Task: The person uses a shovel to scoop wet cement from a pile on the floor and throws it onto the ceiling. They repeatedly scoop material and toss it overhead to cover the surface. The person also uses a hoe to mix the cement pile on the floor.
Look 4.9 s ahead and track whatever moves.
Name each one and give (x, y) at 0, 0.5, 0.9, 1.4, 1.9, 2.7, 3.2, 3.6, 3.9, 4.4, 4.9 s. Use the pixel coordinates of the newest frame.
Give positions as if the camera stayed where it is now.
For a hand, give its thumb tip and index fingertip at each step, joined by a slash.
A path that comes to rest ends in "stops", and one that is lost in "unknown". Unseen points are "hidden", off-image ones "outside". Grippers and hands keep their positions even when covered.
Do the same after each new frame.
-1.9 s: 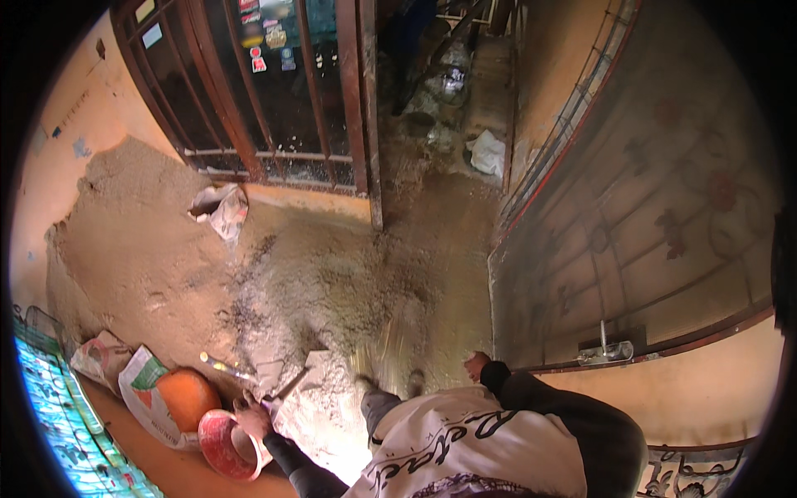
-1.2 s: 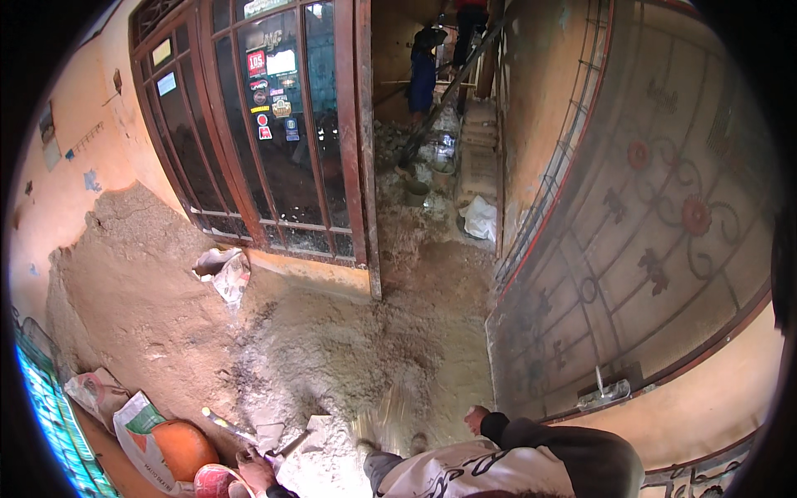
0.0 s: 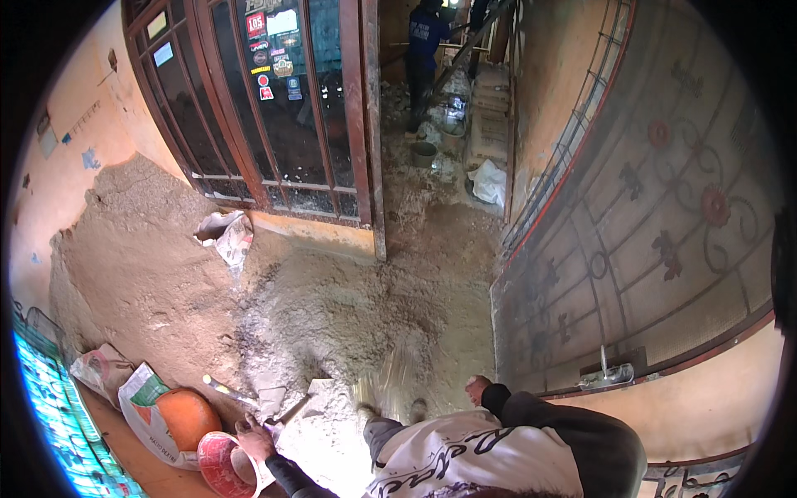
wooden shovel with D-grip: (293, 411) (295, 410) (299, 405) (293, 418) (316, 410) (323, 380) (358, 424) (368, 438) (376, 406) (388, 402) (441, 365)
left hand: (249, 414)/(243, 422) (251, 414)/(245, 421) (263, 413)/(257, 412) (266, 414)/(265, 423) (330, 403)/(327, 415) (308, 409)/(304, 411) (290, 479)/(301, 484) outside (360, 463)/(365, 467) (355, 477)/(356, 480) (379, 427)/(384, 429)
right hand: (468, 383)/(469, 388) (472, 384)/(469, 391) (478, 382)/(478, 388) (471, 388)/(472, 389) (465, 384)/(466, 385) (351, 404)/(354, 420) (364, 418)/(365, 422) (367, 426)/(369, 428) (371, 387)/(374, 388) (385, 388)/(388, 388) (450, 356)/(454, 358)

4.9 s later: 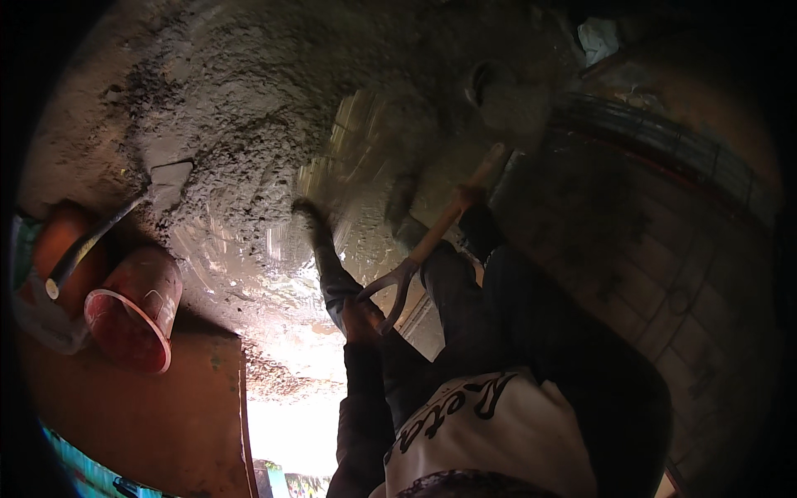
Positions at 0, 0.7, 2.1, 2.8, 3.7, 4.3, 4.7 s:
wooden shovel with D-grip: (451, 214) (368, 283) (399, 228) (449, 231) (356, 265) (414, 248) (497, 230)
left hand: (346, 296)/(356, 305) (298, 397)/(302, 397) (316, 324)/(319, 325) (377, 317)/(379, 321) (281, 409)/(283, 403) (414, 219)/(409, 200) (441, 195)/(437, 195)
right hand: (446, 189)/(447, 193) (366, 254)/(368, 256) (407, 189)/(406, 190) (451, 202)/(455, 205) (340, 248)/(342, 250) (431, 237)/(419, 237) (591, 315)/(576, 306)

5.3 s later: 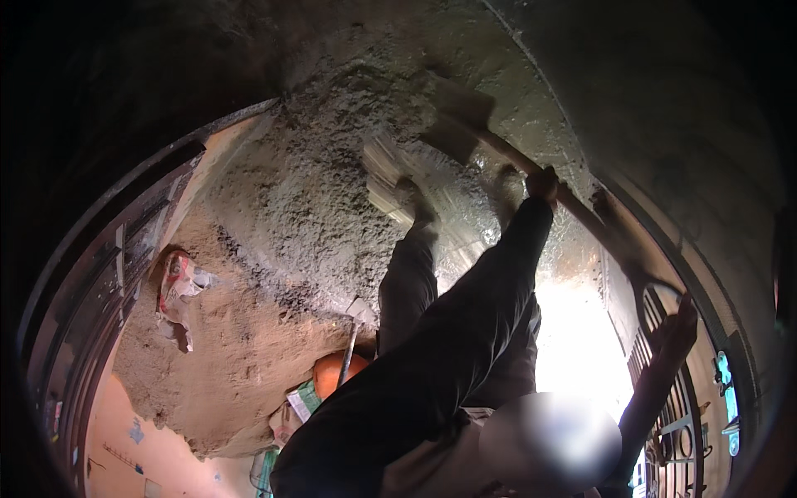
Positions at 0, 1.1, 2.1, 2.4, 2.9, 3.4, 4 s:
wooden shovel with D-grip: (554, 189) (525, 176) (432, 111) (458, 223) (350, 179) (365, 225) (403, 203)
left hand: (553, 166)/(554, 171) (501, 142)/(502, 144) (389, 96)/(392, 99) (414, 179)/(417, 183) (352, 137)/(355, 142) (376, 215)/(374, 217) (420, 179)/(412, 184)
right hand: (682, 308)/(682, 307) (679, 274)/(683, 264) (576, 91)/(557, 64) (564, 322)/(578, 312) (403, 317)/(390, 298) (405, 378)/(399, 369) (424, 374)/(421, 363)

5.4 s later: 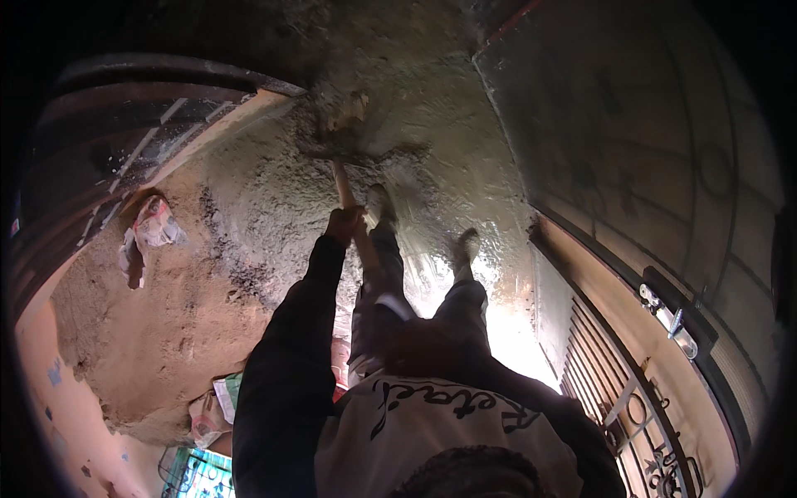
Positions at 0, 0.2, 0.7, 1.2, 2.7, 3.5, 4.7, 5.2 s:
wooden shovel with D-grip: (356, 227) (421, 229) (524, 288) (483, 223) (421, 157) (419, 268) (509, 290) (450, 289)
left hand: (364, 213)/(362, 214) (404, 205)/(406, 204) (531, 280)/(530, 281) (471, 205)/(471, 206) (405, 144)/(405, 145) (387, 242)/(389, 253) (499, 273)/(500, 274) (428, 254)/(428, 263)
right hand: (408, 320)/(413, 321) (508, 312)/(503, 319) (570, 378)/(580, 373) (566, 265)/(568, 263) (508, 167)/(507, 157) (491, 336)/(495, 324) (562, 342)/(564, 332) (496, 355)/(506, 336)

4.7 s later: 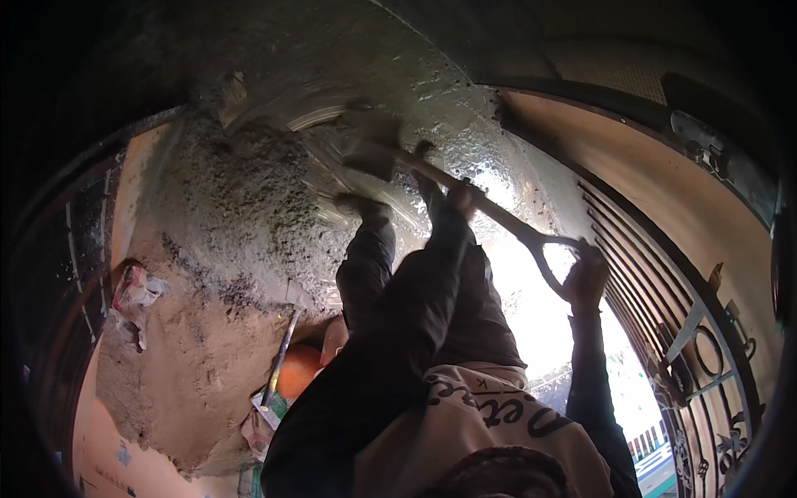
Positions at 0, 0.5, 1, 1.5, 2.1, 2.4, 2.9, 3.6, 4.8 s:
wooden shovel with D-grip: (473, 199) (346, 239) (302, 276) (253, 347) (219, 372) (232, 347) (286, 346) (420, 314) (366, 213)
left hand: (461, 180)/(464, 181) (335, 198)/(340, 208) (310, 223)/(314, 227) (301, 264)/(299, 253) (279, 385)/(239, 376) (307, 373)/(289, 366) (347, 433)/(333, 425) (467, 426)/(479, 416) (441, 292)/(437, 304)
right hand: (576, 257)/(574, 240) (411, 335)/(427, 295) (400, 397)/(399, 373) (304, 384)/(293, 357) (232, 398)/(229, 382) (248, 351)/(249, 335) (280, 284)/(291, 294) (417, 290)/(422, 286) (315, 172)/(325, 166)

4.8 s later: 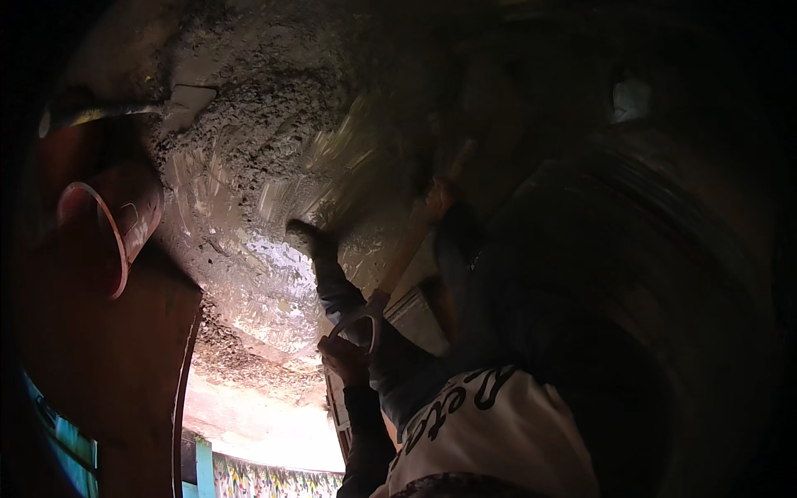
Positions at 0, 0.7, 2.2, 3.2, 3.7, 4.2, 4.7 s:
wooden shovel with D-grip: (412, 240) (456, 220) (348, 232) (480, 221) (423, 248) (291, 281) (296, 376)
left hand: (351, 336)/(334, 339) (355, 307)/(365, 311) (307, 352)/(300, 352) (377, 285)/(391, 290) (318, 356)/(321, 362) (368, 438)/(341, 425) (419, 380)/(374, 352)
right hand: (432, 175)/(431, 181) (478, 173)/(476, 175) (350, 177)/(357, 180) (503, 173)/(498, 169) (429, 192)/(426, 192) (296, 216)/(298, 220) (479, 166)/(474, 174)

